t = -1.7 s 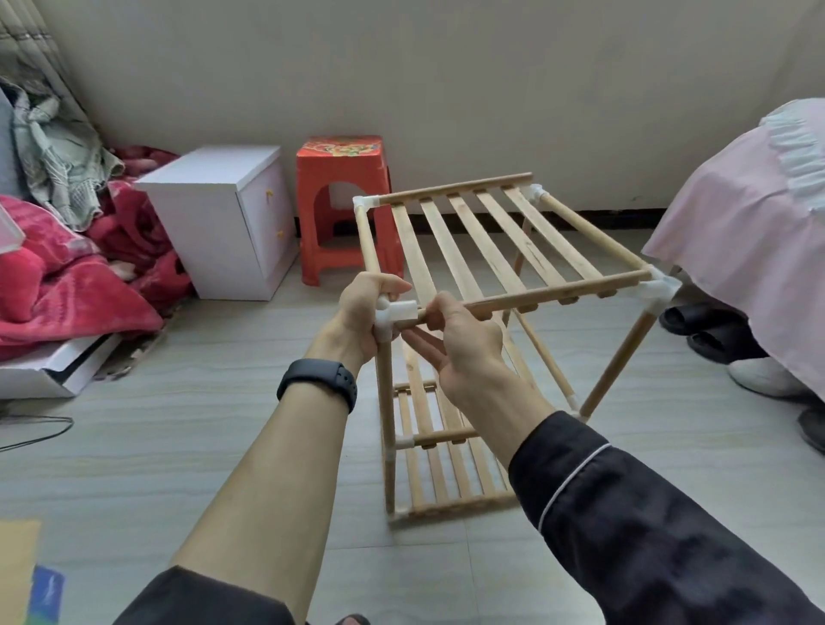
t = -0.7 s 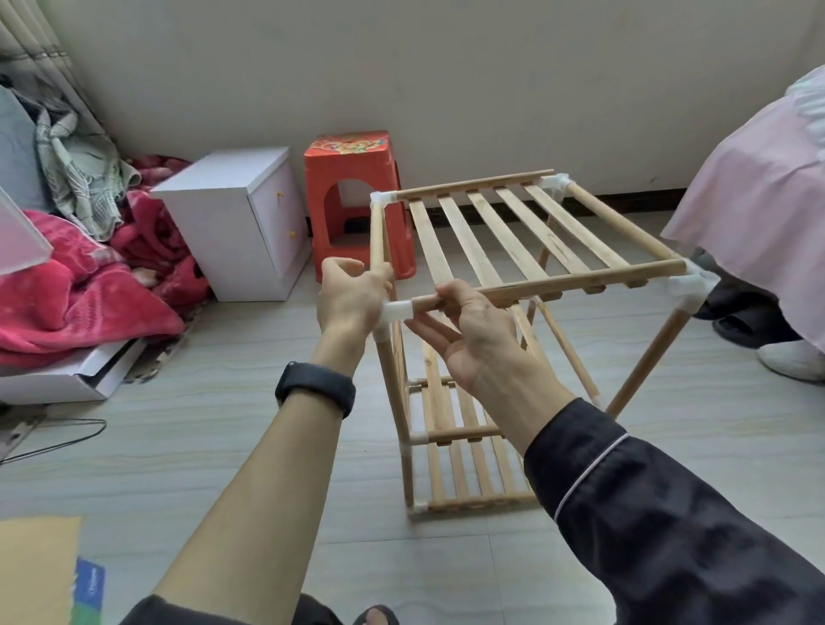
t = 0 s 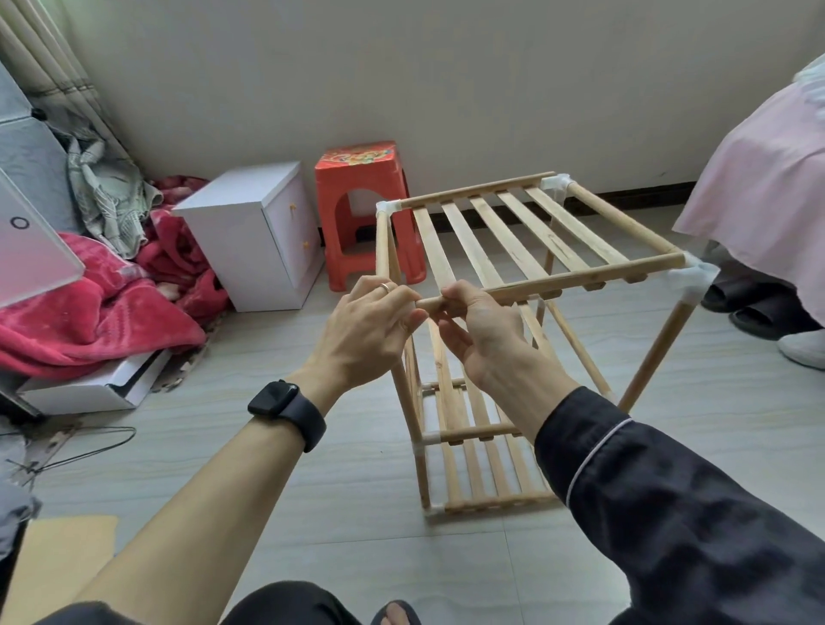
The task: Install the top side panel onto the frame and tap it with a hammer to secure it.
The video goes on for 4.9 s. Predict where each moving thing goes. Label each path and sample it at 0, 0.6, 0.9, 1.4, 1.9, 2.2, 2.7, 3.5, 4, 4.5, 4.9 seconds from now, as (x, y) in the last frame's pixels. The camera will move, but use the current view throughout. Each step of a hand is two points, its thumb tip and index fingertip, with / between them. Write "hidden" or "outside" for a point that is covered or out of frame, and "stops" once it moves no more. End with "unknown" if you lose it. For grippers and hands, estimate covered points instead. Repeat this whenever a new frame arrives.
wooden rack frame with white connectors: (496, 393) (498, 397) (494, 394) (485, 397) (496, 396) (499, 394) (491, 398) (481, 380) (487, 380) (483, 368) (481, 363)
slatted wooden shelf panel: (518, 236) (524, 242) (522, 240) (502, 241) (504, 233) (509, 232) (502, 250) (485, 240) (484, 236) (482, 238) (477, 232)
left hand: (421, 312)/(415, 308) (426, 306)/(419, 305) (428, 307)/(427, 303) (416, 306)/(412, 305) (433, 303)/(429, 307) (440, 304)/(436, 311) (443, 312)/(437, 312) (369, 284)/(365, 277) (531, 327)/(550, 293) (480, 326)/(496, 307) (447, 315)/(470, 285)
right hand: (438, 290)/(435, 300) (443, 289)/(438, 299) (442, 291)/(440, 298) (426, 292)/(426, 303) (458, 280)/(474, 292) (445, 294)/(447, 310) (465, 334)/(438, 313) (488, 320)/(483, 292) (573, 279)/(552, 293) (546, 308)/(566, 333) (522, 327)/(528, 322)

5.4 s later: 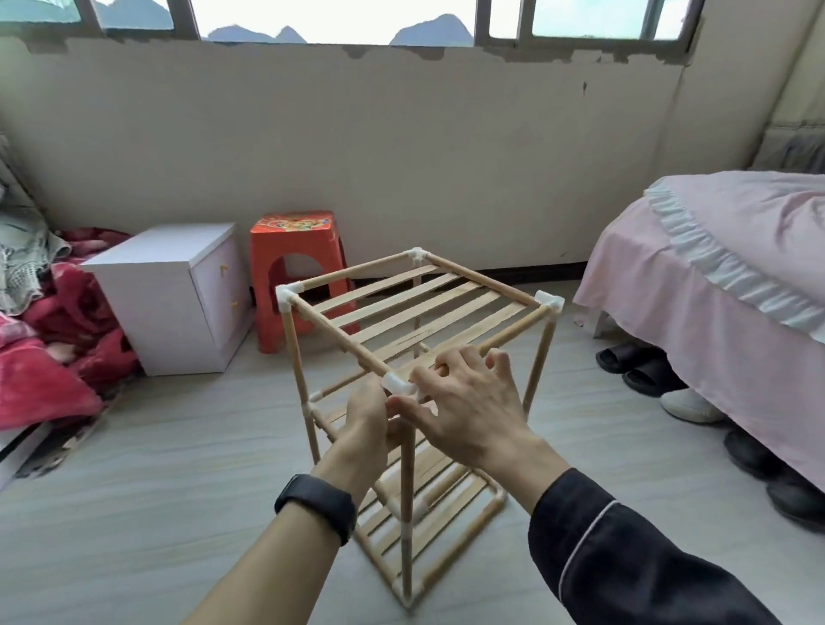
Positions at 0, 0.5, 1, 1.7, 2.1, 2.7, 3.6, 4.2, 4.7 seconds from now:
wooden rack frame with white connectors: (412, 432) (423, 449) (418, 441) (422, 441) (428, 441) (435, 429) (410, 430) (399, 429) (383, 430)
slatted wooden shelf panel: (412, 313) (425, 326) (423, 316) (427, 319) (429, 316) (438, 315) (412, 317) (402, 313) (392, 309)
left hand: (394, 383)/(409, 392) (396, 375)/(406, 390) (357, 342)/(363, 350) (351, 341)/(367, 351) (359, 341)/(373, 358) (369, 342)/(338, 338) (353, 334)/(348, 336) (495, 383)/(451, 405) (464, 392)/(418, 409)
right hand: (393, 397)/(417, 389) (394, 398)/(440, 411) (368, 406)/(419, 417) (363, 404)/(409, 414) (360, 395)/(403, 406) (427, 380)/(444, 374) (512, 348)/(506, 364) (481, 367)/(475, 400) (458, 359)/(446, 375)

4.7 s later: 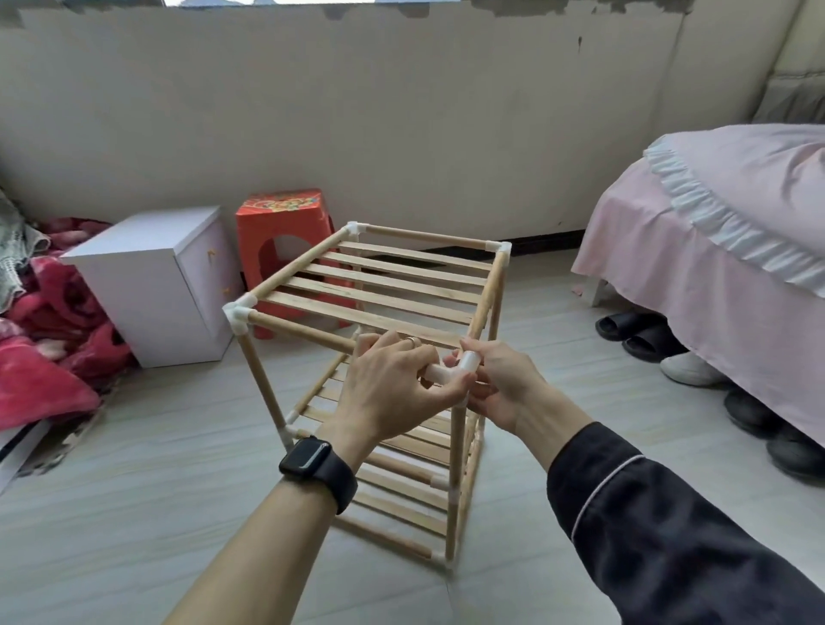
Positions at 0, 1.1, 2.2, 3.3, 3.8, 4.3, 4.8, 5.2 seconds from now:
wooden rack frame with white connectors: (384, 412) (387, 412) (458, 430) (473, 432) (479, 440) (496, 418) (493, 422) (498, 416)
slatted wooden shelf panel: (387, 286) (390, 283) (458, 288) (476, 296) (485, 301) (496, 296) stops
left hand: (467, 369)/(420, 389) (471, 355)/(450, 365) (411, 326)/(391, 384) (397, 313)/(390, 374) (401, 316)/(391, 376) (353, 313)/(357, 318) (375, 307)/(395, 332) (384, 311)/(387, 326)
right hand: (459, 335)/(447, 352) (456, 332)/(447, 356) (411, 379)/(434, 357) (427, 365)/(449, 373) (428, 369)/(449, 377) (452, 371)/(458, 340) (660, 317)/(613, 349) (643, 314)/(632, 339)

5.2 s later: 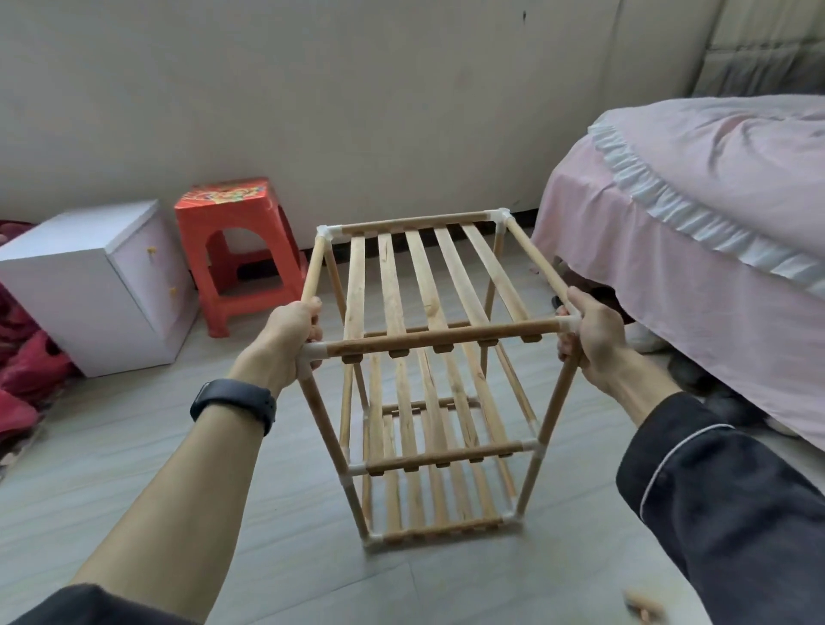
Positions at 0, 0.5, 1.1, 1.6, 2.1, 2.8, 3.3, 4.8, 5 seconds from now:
wooden rack frame with white connectors: (436, 399) (438, 398) (427, 390) (420, 377) (398, 391) (401, 376) (394, 382) (366, 412) (365, 409)
slatted wooden shelf panel: (427, 278) (428, 279) (417, 275) (410, 267) (388, 282) (384, 286) (363, 295) (342, 289) (342, 289)
left hand: (317, 302)/(321, 317) (315, 301)/(325, 318) (319, 316)/(305, 318) (301, 306)/(293, 307) (349, 311)/(313, 279) (397, 274)/(377, 258) (422, 353)/(438, 286) (322, 348)/(308, 339) (325, 344)/(312, 338)
right hand: (569, 290)/(560, 315) (586, 286)/(552, 318) (548, 281)/(530, 302) (512, 284)/(507, 293) (460, 347)/(463, 368) (523, 257)/(526, 248) (517, 243)/(510, 279) (374, 304)/(396, 327) (387, 303)/(399, 320)

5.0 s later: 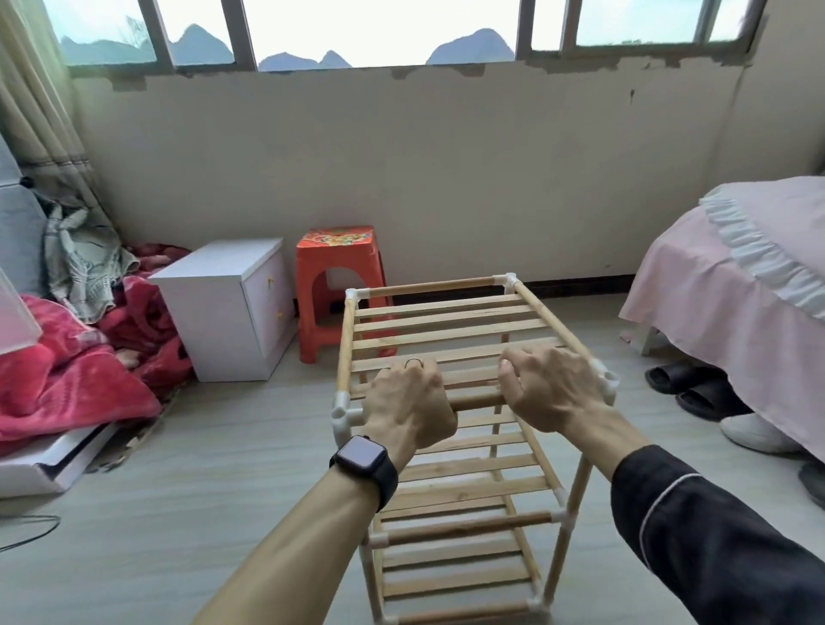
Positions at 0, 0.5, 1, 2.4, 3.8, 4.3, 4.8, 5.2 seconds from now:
wooden rack frame with white connectors: (462, 457) (468, 447) (464, 454) (501, 463) (515, 444) stops
slatted wooden shelf panel: (454, 338) (482, 347) (471, 332) (505, 335) (510, 326) stops
left hand: (441, 388)/(429, 380) (450, 341)/(449, 319) (370, 350)/(360, 346) (495, 366)/(448, 378) (675, 560)/(693, 533) outside (720, 535)/(718, 509) (639, 285)/(615, 266)
right hand: (507, 358)/(511, 376) (550, 329)/(563, 317) (513, 412)/(493, 386) (548, 401)/(555, 390) (749, 517)/(777, 491) outside outside/(823, 488) (669, 337)/(666, 329)

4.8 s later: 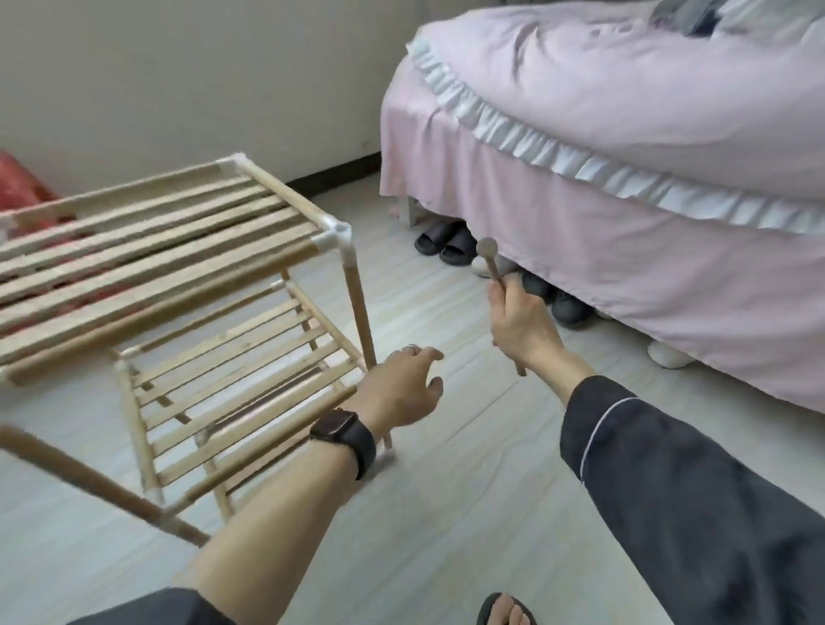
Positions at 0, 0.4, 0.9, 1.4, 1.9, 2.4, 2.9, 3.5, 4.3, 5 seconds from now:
wooden rack frame with white connectors: (213, 367) (213, 367) (213, 367) (203, 394) (204, 394) (205, 390) (204, 392) (194, 393) (174, 404) (174, 403)
slatted wooden shelf panel: (135, 255) (135, 255) (135, 255) (135, 255) (135, 255) (135, 255) (135, 255) (113, 245) (90, 258) (91, 262)
left hand: (439, 375)/(439, 351) (107, 119)/(113, 100) outside (27, 420)/(43, 421) (19, 419)/(43, 421) (15, 415)/(39, 422) (13, 414)/(39, 423) outside (147, 359)/(140, 332) (179, 356)/(142, 331)
right hand: (492, 281)/(496, 299) (229, 199)/(246, 190) (98, 318)/(123, 343) (14, 308)/(30, 319) (17, 342)/(61, 352) (1, 381)/(36, 371) outside outside/(35, 357) (385, 277)/(386, 300) (361, 302)/(371, 334)

